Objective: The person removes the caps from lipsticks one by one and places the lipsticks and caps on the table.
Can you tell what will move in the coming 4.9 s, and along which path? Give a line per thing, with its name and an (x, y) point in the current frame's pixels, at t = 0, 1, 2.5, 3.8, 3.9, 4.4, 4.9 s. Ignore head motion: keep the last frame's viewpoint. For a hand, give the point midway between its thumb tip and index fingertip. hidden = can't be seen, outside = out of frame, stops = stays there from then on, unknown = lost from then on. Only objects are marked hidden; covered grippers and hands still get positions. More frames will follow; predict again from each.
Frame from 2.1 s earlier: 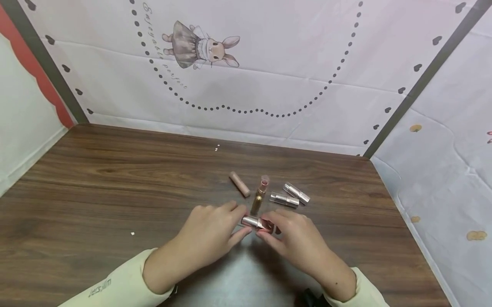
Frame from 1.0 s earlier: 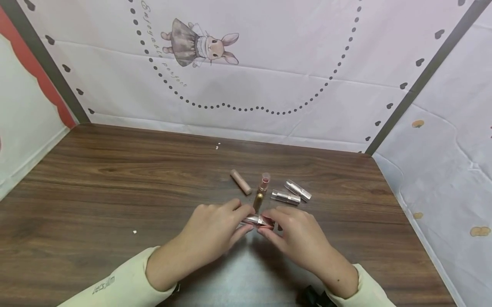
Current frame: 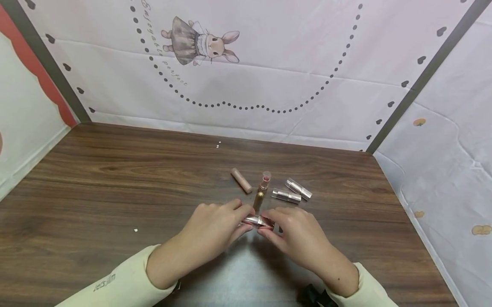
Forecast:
red lipstick in metallic tube: (264, 222) (263, 224) (264, 218) (262, 224) (260, 224) (261, 231) (259, 234)
clear lipstick cap: (249, 220) (248, 221) (241, 217) (241, 222) (243, 223) (243, 230) (245, 235)
left hand: (242, 221) (243, 223) (238, 215) (234, 223) (234, 224) (236, 231) (234, 237)
right hand: (250, 225) (250, 227) (254, 219) (249, 227) (249, 228) (248, 235) (248, 238)

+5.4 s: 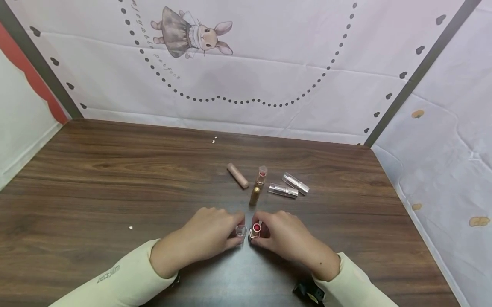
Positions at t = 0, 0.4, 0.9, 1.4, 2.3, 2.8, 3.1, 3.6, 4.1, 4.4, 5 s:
clear lipstick cap: (241, 233) (241, 233) (240, 233) (241, 233) (241, 233) (241, 233) (242, 232) (241, 231) (241, 230) (236, 241) (236, 241)
red lipstick in metallic tube: (287, 192) (287, 192) (287, 192) (287, 192) (284, 198) (283, 200) (281, 203) (280, 205) (278, 203) (277, 204) (270, 214)
clear lipstick cap: (275, 189) (275, 189) (275, 189) (275, 189) (276, 196) (275, 197) (272, 200) (270, 202) (267, 199) (266, 200) (256, 209)
left hand: (230, 234) (228, 236) (228, 237) (228, 237) (227, 237) (227, 235) (227, 235) (229, 235) (230, 235) (233, 235) (235, 217)
right hand: (244, 234) (243, 234) (255, 221) (272, 196) (276, 199) (275, 201) (272, 204) (272, 207) (268, 205) (266, 206) (258, 213)

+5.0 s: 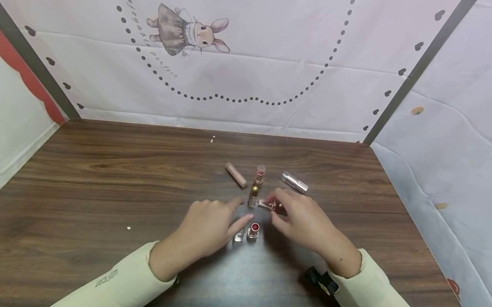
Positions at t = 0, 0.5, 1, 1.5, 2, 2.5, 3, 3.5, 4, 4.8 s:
red lipstick in metallic tube: (271, 206) (269, 209) (264, 211) (263, 210) (262, 208) (261, 209) stops
clear lipstick cap: (258, 202) (256, 206) (250, 208) (248, 207) stops
right hand: (260, 206) (257, 210) (252, 211) (251, 211) (254, 211) (253, 212) (251, 213) stops

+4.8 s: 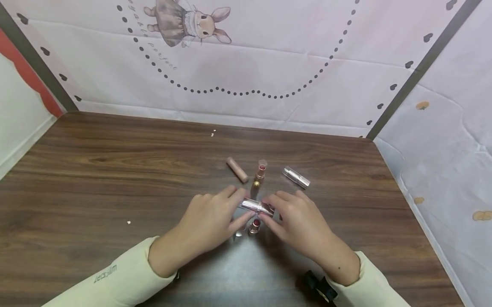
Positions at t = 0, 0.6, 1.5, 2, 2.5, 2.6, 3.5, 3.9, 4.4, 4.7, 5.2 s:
right hand: (251, 210) (250, 211) (251, 209) (254, 208) (256, 206) (256, 204) (257, 201) (255, 203) (251, 205) (250, 208) (250, 211)

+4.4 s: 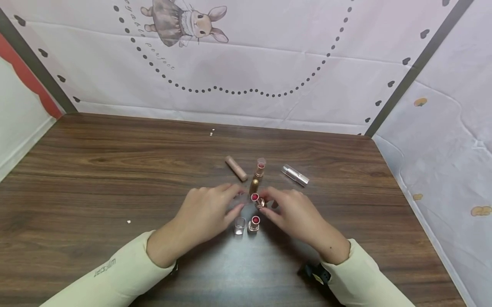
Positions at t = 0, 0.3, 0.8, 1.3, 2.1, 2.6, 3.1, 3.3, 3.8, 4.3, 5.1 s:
red lipstick in metallic tube: (258, 200) (258, 203) (257, 205) (258, 207) (254, 209) stops
clear lipstick cap: (239, 200) (238, 200) (240, 202) (238, 205) (238, 208) (240, 211) stops
left hand: (234, 198) (231, 200) (230, 203) (227, 207) (227, 212) (227, 215) (224, 216) stops
right hand: (249, 204) (249, 206) (249, 209) (249, 211) (247, 212) (246, 214) (254, 201) (270, 188) (284, 176) (285, 178) (278, 180)

